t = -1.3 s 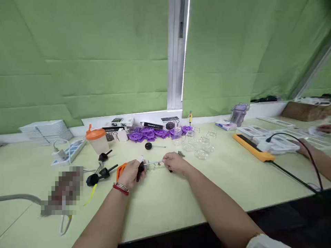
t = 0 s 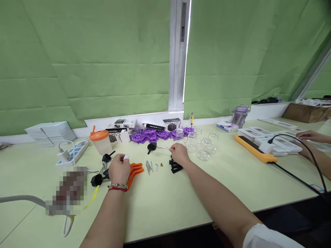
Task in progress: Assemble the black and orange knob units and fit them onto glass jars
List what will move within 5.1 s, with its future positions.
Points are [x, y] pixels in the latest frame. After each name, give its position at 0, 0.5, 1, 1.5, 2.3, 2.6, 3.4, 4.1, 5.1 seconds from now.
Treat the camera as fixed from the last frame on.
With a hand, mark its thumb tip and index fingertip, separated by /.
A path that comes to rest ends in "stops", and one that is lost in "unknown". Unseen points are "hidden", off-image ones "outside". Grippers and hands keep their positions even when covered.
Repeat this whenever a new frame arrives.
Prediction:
black knob unit with metal rod: [106, 174] hidden hidden hidden hidden [105, 167] [130, 157] [135, 154] [151, 158]
left hand: [127, 156]/[127, 158] [122, 159]/[121, 157] [124, 163]/[123, 159] [122, 164]/[123, 159] [118, 168]/[118, 163] [116, 163]/[117, 156] [129, 160]/[126, 150] [130, 157]/[130, 149] [146, 165]/[147, 156]
right hand: [171, 149]/[170, 152] [169, 148]/[169, 149] [170, 150]/[170, 151] [161, 151]/[160, 152] [158, 164]/[157, 165] [163, 165]/[160, 165] [162, 166]/[163, 167] [165, 160]/[164, 164] [169, 144]/[171, 147]

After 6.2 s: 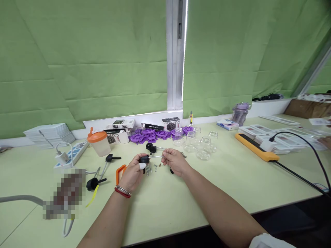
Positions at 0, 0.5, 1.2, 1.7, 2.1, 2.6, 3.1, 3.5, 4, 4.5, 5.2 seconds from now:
black knob unit with metal rod: [146, 159] [145, 166] [147, 175] [148, 176] stops
left hand: [146, 165]/[146, 155] [147, 165]/[147, 166] [150, 173]/[149, 174] [151, 174]/[151, 176] stops
right hand: [162, 152]/[164, 154] [168, 155]/[170, 154] [170, 171]/[172, 169] [169, 170]/[170, 170] [169, 170]/[170, 169] [169, 169]/[171, 169] [168, 168]/[174, 171] [168, 165]/[173, 172] stops

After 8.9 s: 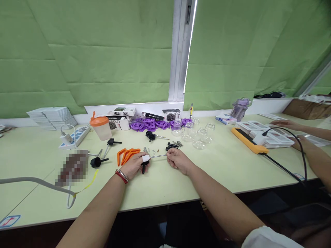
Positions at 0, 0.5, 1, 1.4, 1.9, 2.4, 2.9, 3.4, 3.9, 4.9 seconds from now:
black knob unit with metal rod: [147, 160] [147, 160] [147, 161] [147, 161] [152, 139] [149, 137] stops
black knob unit with metal rod: [96, 162] [96, 162] [96, 162] [96, 162] [96, 162] [96, 162] [96, 162] [96, 162] [95, 162] [142, 157]
left hand: [150, 158]/[151, 160] [150, 158]/[151, 160] [150, 158]/[151, 160] [151, 159]/[151, 160] [145, 149]/[149, 159] [146, 150]/[150, 161] [150, 153]/[150, 163] [120, 150]/[120, 145] [112, 157]/[115, 153] [139, 149]/[137, 143]
right hand: [166, 154]/[168, 155] [166, 152]/[169, 158] [166, 152]/[168, 158] [165, 158]/[163, 160] [168, 138]/[167, 140] [163, 139]/[162, 139] [160, 139]/[161, 140] [159, 139]/[162, 138] [161, 141]/[161, 140] [158, 153]/[154, 154]

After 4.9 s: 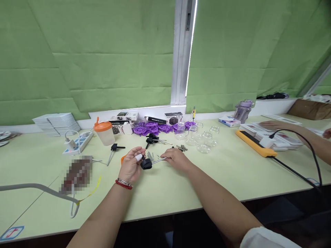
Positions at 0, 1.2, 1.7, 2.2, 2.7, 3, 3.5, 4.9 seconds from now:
black knob unit with metal rod: [147, 163] [138, 157] [139, 158] [139, 158] [146, 158] [146, 161] [143, 159] [147, 158]
left hand: [144, 154]/[141, 148] [140, 151]/[139, 154] [141, 151]/[140, 155] [141, 152]/[141, 155] [148, 154]/[147, 155] [147, 155]/[147, 156] [146, 154]/[145, 156] [146, 153]/[148, 156]
right hand: [162, 158]/[159, 159] [164, 155]/[162, 157] [165, 155]/[162, 157] [164, 155]/[164, 157] [169, 154]/[172, 155] [170, 160]/[169, 160] [169, 161]/[166, 163] [167, 153]/[169, 154]

